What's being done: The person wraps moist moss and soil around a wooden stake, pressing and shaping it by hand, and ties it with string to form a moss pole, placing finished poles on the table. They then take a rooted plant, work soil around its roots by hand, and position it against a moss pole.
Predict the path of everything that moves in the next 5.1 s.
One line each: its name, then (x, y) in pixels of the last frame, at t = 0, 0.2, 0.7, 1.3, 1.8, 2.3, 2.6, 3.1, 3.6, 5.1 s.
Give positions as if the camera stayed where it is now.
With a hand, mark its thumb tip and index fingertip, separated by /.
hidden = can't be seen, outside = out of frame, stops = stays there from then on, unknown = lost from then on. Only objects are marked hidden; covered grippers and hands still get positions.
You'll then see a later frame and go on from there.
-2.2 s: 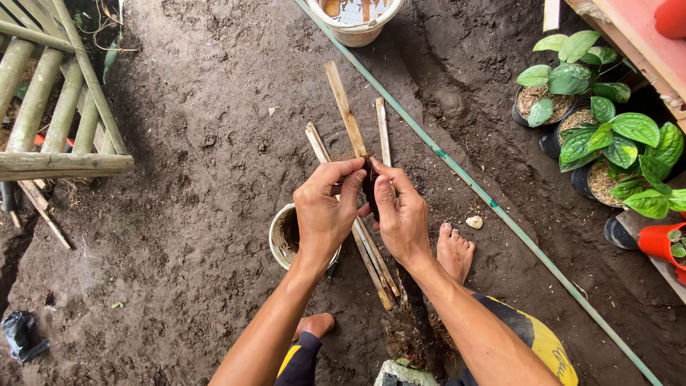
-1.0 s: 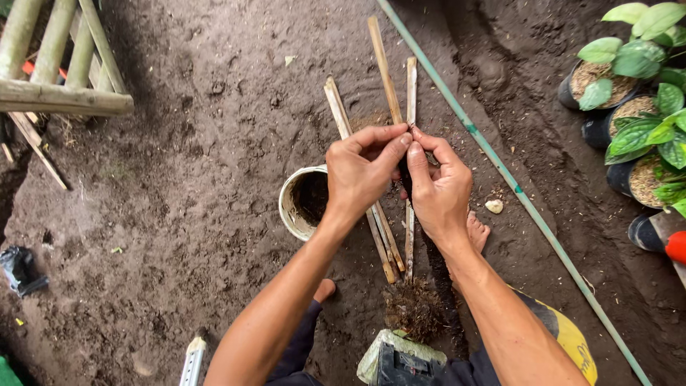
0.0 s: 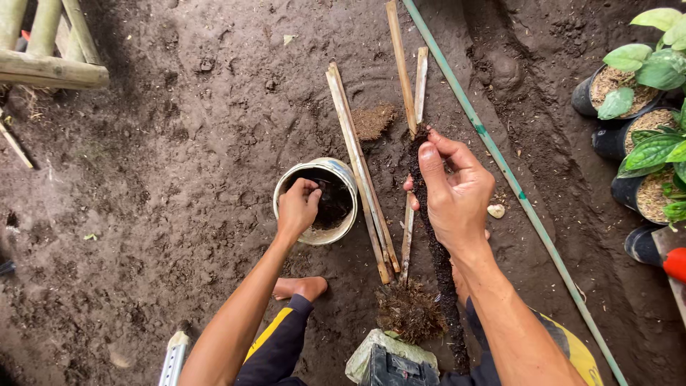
moss-wrapped wooden stake: (423, 195) (421, 198) (420, 199) (419, 209) (424, 214) (428, 214) (429, 214) (427, 212) (433, 212) (443, 216)
clump of dark moist moss: hidden (321, 198) (321, 195) (318, 196) (385, 180) (390, 158) (398, 169) hidden hidden hidden
left hand: (321, 186)/(316, 181) (315, 197)/(315, 181) (312, 200)/(319, 182) (316, 197)/(320, 193) (383, 179)/(387, 172) (403, 157)/(389, 142) (403, 171)/(406, 151) (401, 181)/(408, 155) (402, 170)/(398, 146) (429, 180)/(429, 158)
right hand: (424, 151)/(421, 138) (421, 153)/(418, 142) (421, 153)/(418, 142) (419, 156)/(414, 146) (423, 162)/(414, 155) (423, 162)/(414, 150) (425, 163)/(416, 151) (426, 163)/(417, 149) (434, 158)/(423, 154) (450, 157)/(439, 153)

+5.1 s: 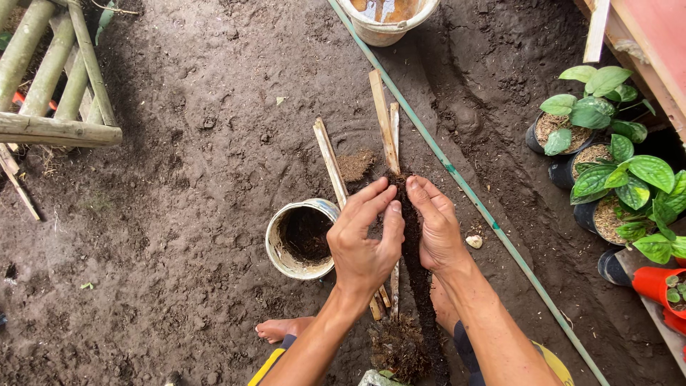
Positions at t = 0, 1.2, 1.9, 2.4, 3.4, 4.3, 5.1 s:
left hand: (394, 203)/(391, 185) (391, 191)/(379, 183) (394, 193)/(389, 183) (396, 187)/(395, 184) (394, 187)/(393, 177) (304, 216)/(307, 207) (358, 211)/(359, 195)
right hand: (416, 187)/(407, 184) (412, 184)/(401, 184) (411, 184)/(409, 180) (412, 183)/(405, 181) (411, 178)/(407, 172) (405, 177)/(403, 180) (418, 177)/(398, 186)

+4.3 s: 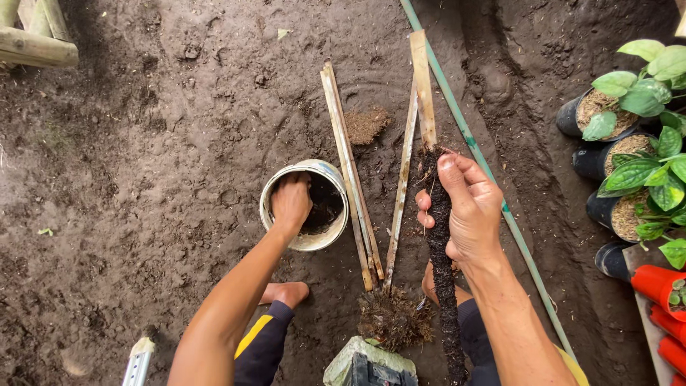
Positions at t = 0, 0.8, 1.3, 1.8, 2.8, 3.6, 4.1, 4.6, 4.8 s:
moss-wrapped wooden stake: (439, 220) (445, 224) (449, 224) (445, 227) (446, 231) (444, 230) (452, 226) (474, 234) (513, 256)
black thread spool with teal core: hidden hidden hidden hidden hidden hidden hidden (323, 283) (314, 295)
left hand: (305, 184)/(309, 173) (388, 199)/(390, 179) (435, 179)/(434, 164) (436, 182)/(429, 162) (432, 187)/(429, 172) (397, 219)/(390, 178) (326, 241)/(314, 230) (334, 283)/(321, 269) (323, 305)/(311, 273)
right hand: (447, 162)/(441, 164) (466, 165)/(437, 172) (467, 166)/(446, 169) (455, 168)/(437, 168) (444, 174)/(439, 170) (442, 177)/(440, 167) (454, 177)/(455, 167) (489, 175)/(489, 159) (559, 165)/(564, 139)

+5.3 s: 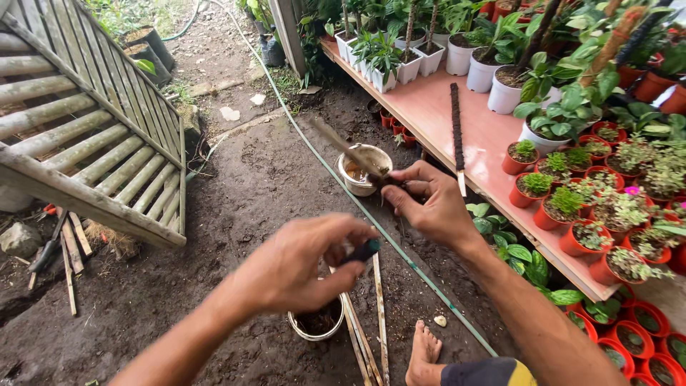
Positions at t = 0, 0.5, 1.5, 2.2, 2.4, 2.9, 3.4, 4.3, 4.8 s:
moss-wrapped wooden stake: (413, 193) (567, 304) outside (652, 295) (654, 314) (664, 295) (643, 325) (658, 316) (629, 323)
black thread spool with teal core: (362, 252) (476, 216) (536, 205) (516, 341) (517, 300) (453, 319) (445, 192) (451, 307) (443, 226)
left hand: (357, 268)/(372, 237) (461, 250)/(480, 191) (547, 218)/(549, 209) (525, 313)/(508, 318) (516, 283)/(516, 267) (497, 311)/(467, 317) (476, 222)/(444, 212) (497, 311)/(469, 316) (479, 259)/(439, 244)
right hand: (388, 192)/(390, 179) (428, 264)/(456, 229) (615, 337)/(646, 319) (547, 252)/(561, 238) (511, 292)/(512, 273) (532, 256)/(537, 238) (513, 328)/(512, 305) (527, 288)/(535, 268) (512, 328)/(511, 307)

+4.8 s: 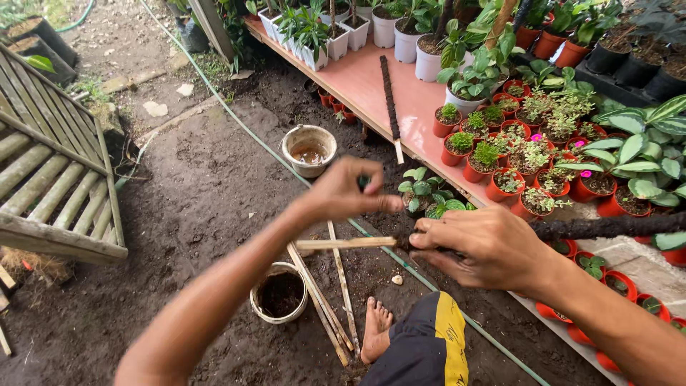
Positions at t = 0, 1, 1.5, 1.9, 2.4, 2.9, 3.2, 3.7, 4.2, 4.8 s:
moss-wrapped wooden stake: (509, 232) (533, 232) (518, 233) (510, 242) (480, 248) (494, 256) (517, 251) (504, 245) (521, 228) (519, 222)
black thread spool with teal core: (364, 182) (417, 284) (377, 241) (397, 207) (385, 253) (368, 191) (371, 267) (361, 190) (406, 293) (411, 291)
left hand: (399, 207)/(363, 200) (428, 273)/(410, 272) (415, 235)/(404, 250) (398, 224)/(389, 208) (411, 256)/(395, 258) (386, 221)/(361, 209) (402, 261)/(380, 278) (386, 220)/(354, 210) (405, 274)/(398, 273) (421, 287)/(407, 285)
right hand: (427, 258)/(423, 240) (434, 219)/(444, 196) (431, 219)/(436, 197) (417, 265)/(420, 246) (424, 221)/(429, 203) (416, 282)/(407, 256) (432, 237)/(438, 209) (415, 274)/(408, 248) (422, 238)/(428, 216) (428, 218)/(431, 190)

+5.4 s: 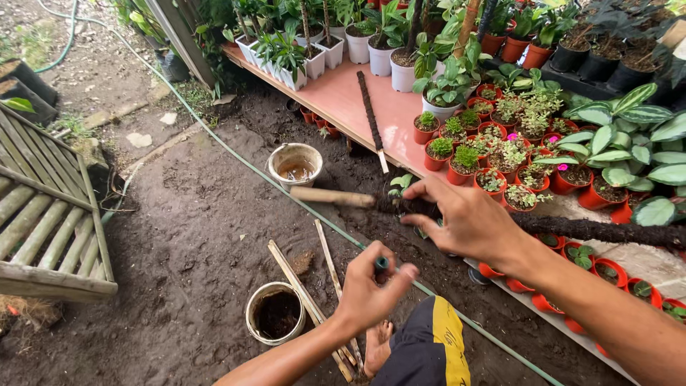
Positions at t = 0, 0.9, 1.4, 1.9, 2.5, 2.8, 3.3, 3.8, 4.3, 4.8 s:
moss-wrapped wooden stake: (504, 221) (508, 229) (501, 235) (503, 231) (499, 233) (488, 232) (491, 228) (492, 230) (444, 267) (467, 258)
black thread spool with teal core: (381, 267) (392, 285) (399, 296) (367, 273) (371, 278) (342, 208) (357, 233) (374, 260) (332, 255) (366, 250)
left hand: (412, 266)/(392, 270) (389, 243)/(384, 252) (413, 285)/(395, 289) (405, 267)/(386, 284) (405, 282)/(381, 287) (364, 228)/(343, 225) (369, 238)/(358, 239) (364, 248)/(360, 256) (363, 244)/(348, 263) (356, 243)/(351, 236)
right hand: (404, 223)/(409, 191) (416, 243)/(410, 218) (407, 235)/(413, 207) (410, 235)/(411, 206) (412, 237)/(410, 197) (416, 270)/(398, 246) (412, 253)/(397, 231) (415, 246)/(395, 222) (410, 229)/(398, 209) (394, 261)/(381, 238)

